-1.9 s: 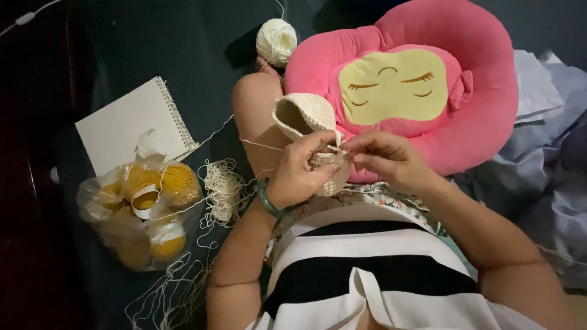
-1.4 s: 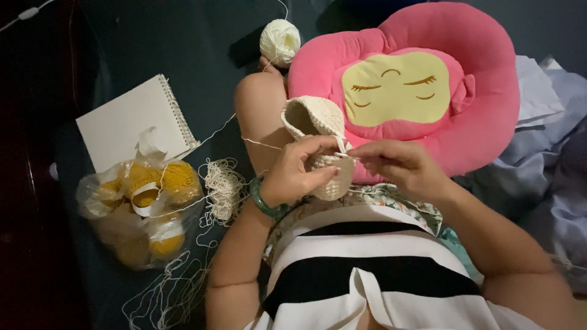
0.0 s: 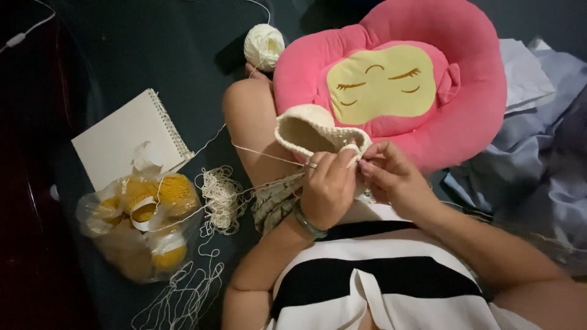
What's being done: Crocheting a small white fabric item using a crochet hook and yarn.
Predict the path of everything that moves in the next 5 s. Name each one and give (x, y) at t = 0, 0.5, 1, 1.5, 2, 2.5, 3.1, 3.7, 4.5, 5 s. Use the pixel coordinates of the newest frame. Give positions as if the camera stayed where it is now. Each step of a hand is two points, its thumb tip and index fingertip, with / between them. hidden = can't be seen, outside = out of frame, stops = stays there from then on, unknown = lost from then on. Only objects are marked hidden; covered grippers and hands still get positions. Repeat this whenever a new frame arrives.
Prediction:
cream crocheted pouch: (316, 138) (318, 138) (332, 158) (339, 153) (338, 156) (340, 171) (344, 170) (339, 173) (342, 169) (321, 123)
pink-handled crochet hook: (364, 164) (369, 161) (380, 179) (377, 167) (380, 178) (378, 173) (374, 157) (373, 170) (379, 165) (353, 107)
white working yarn strands: (284, 160) (274, 158) (270, 156) (276, 147) (277, 147) (280, 147) (281, 150) (274, 141) (291, 156) (277, 129)
left hand: (354, 161)/(358, 150) (340, 169)/(336, 144) (338, 181)/(347, 165) (348, 186)/(353, 158) (338, 198)/(352, 180) (356, 192)/(352, 177) (366, 198)/(342, 195) (347, 165)/(338, 172) (283, 165)/(288, 169) (307, 167)/(269, 126)
right hand: (367, 164)/(368, 153) (368, 165)/(363, 160) (386, 185)/(384, 178) (378, 171)/(377, 163) (383, 168)/(399, 185) (382, 179)/(366, 153) (379, 155)/(368, 160) (352, 187)/(353, 168) (371, 188)/(368, 179) (349, 125)/(340, 114)

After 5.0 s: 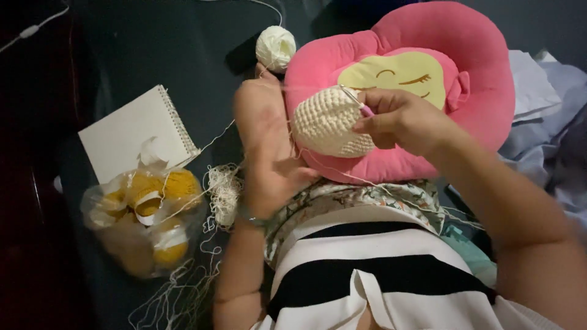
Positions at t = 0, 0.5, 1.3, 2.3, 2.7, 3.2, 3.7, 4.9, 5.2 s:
cream crocheted pouch: (332, 124) (338, 132) (353, 155) (337, 151) (329, 148) (342, 127) (341, 123) (344, 89) (346, 88)
pink-handled crochet hook: (365, 109) (369, 120) (351, 210) (330, 185) (323, 171) (324, 139) (325, 113) (333, 114) (331, 109)
white working yarn strands: (289, 128) (268, 145) (294, 153) (276, 152) (249, 161) hidden hidden hidden hidden
left hand: (318, 166)/(283, 124) (347, 162)/(316, 123) (324, 207)/(332, 199) (310, 171)/(307, 174) (316, 162)/(304, 162) (312, 137)/(302, 134) (302, 119)/(301, 121) (320, 115)/(320, 113) (319, 108)/(312, 107)
right hand: (360, 127)/(352, 116) (359, 131)/(360, 133) (370, 129)/(347, 126) (365, 159)/(365, 154) (332, 132)/(344, 133) (361, 154)/(370, 153) (374, 109)/(361, 97) (377, 103)/(363, 87) (361, 119)/(366, 120)

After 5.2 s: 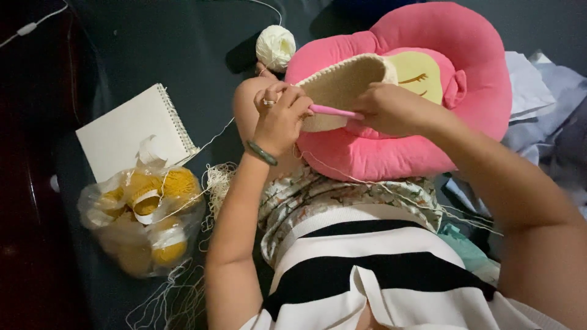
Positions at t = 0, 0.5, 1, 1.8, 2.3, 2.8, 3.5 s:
cream crocheted pouch: (344, 90) (340, 91) (339, 92) (341, 88) (337, 80) (331, 80) (354, 112)
pink-handled crochet hook: (328, 110) (327, 98) (321, 77) (321, 49) (313, 40) (325, 48) (370, 129)
left hand: (316, 109)/(310, 109) (307, 108)/(308, 103) (308, 92)/(306, 82) (305, 73)/(306, 65) (298, 58)/(299, 57) (303, 62)/(302, 66) (359, 151)/(334, 110)
right hand: (358, 120)/(363, 121) (368, 97)/(367, 91) (349, 84)/(352, 59) (349, 61)/(344, 51) (341, 56)/(337, 49) (349, 54)/(356, 12) (368, 142)/(375, 127)

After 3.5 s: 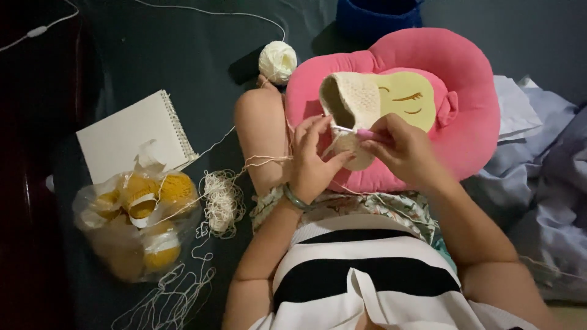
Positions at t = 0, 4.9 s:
white working yarn strands: (275, 159) (292, 188)
left hand: (354, 155)/(331, 115) (269, 213)/(261, 193)

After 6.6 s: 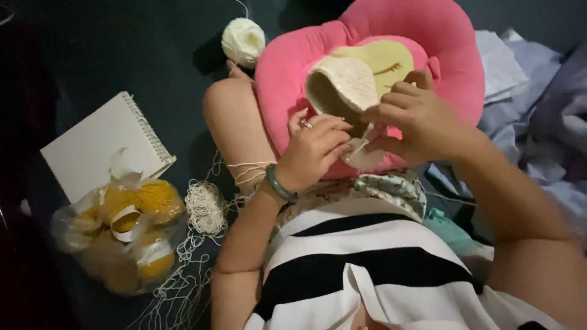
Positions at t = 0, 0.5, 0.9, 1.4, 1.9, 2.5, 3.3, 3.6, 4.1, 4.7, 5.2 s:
cream crocheted pouch: (347, 105) (353, 89) (339, 116) (353, 134) (346, 132) (342, 125) (343, 131) (342, 131) (347, 130) (351, 128) (352, 128)
pink-handled crochet hook: (371, 134) (375, 141) (378, 147) (382, 155) (372, 149) (371, 144) (383, 147) (384, 159) (386, 162) (392, 169) (390, 168)
white working yarn strands: (252, 167) (340, 131) (318, 157) (281, 161) (272, 159) stops
left hand: (350, 148)/(350, 140) (334, 136)/(338, 134) (314, 174)/(329, 158) (364, 161)/(353, 145) (353, 159)/(351, 140) (354, 153)/(352, 116) (358, 158)/(356, 108) (361, 169)/(370, 118) (362, 176)/(381, 119) (361, 181)/(385, 144) (360, 180)/(386, 141)
right hand: (363, 136)/(374, 120) (379, 132)/(371, 119) (391, 165)/(364, 161) (377, 165)/(361, 143) (372, 158)/(355, 143) (370, 152)/(370, 132) (383, 158)/(387, 137) (389, 164)/(380, 152) (394, 165)/(387, 160) (411, 179)/(407, 177) (408, 179)/(404, 176)

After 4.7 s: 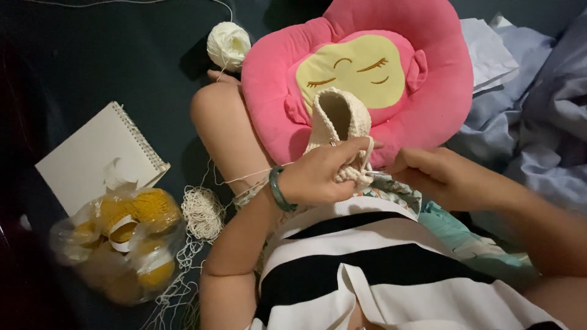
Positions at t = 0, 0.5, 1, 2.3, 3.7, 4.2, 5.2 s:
pink-handled crochet hook: (385, 172) (383, 171) (384, 175) (388, 172) (389, 160) (386, 164) hidden
white working yarn strands: (261, 172) (262, 171) (264, 172) (269, 172) (275, 171) stops
left hand: (353, 186)/(377, 148) (352, 185)/(377, 145) (353, 188)/(376, 145) (361, 169)/(356, 161) (370, 171)/(362, 161) (373, 174)/(368, 156) (370, 177)/(363, 166)
right hand: (405, 181)/(400, 180) (402, 181)/(397, 179) (396, 180)/(391, 179) (401, 181)/(381, 159) (399, 169)/(380, 144) (388, 167)/(375, 144) (366, 184)/(370, 155)

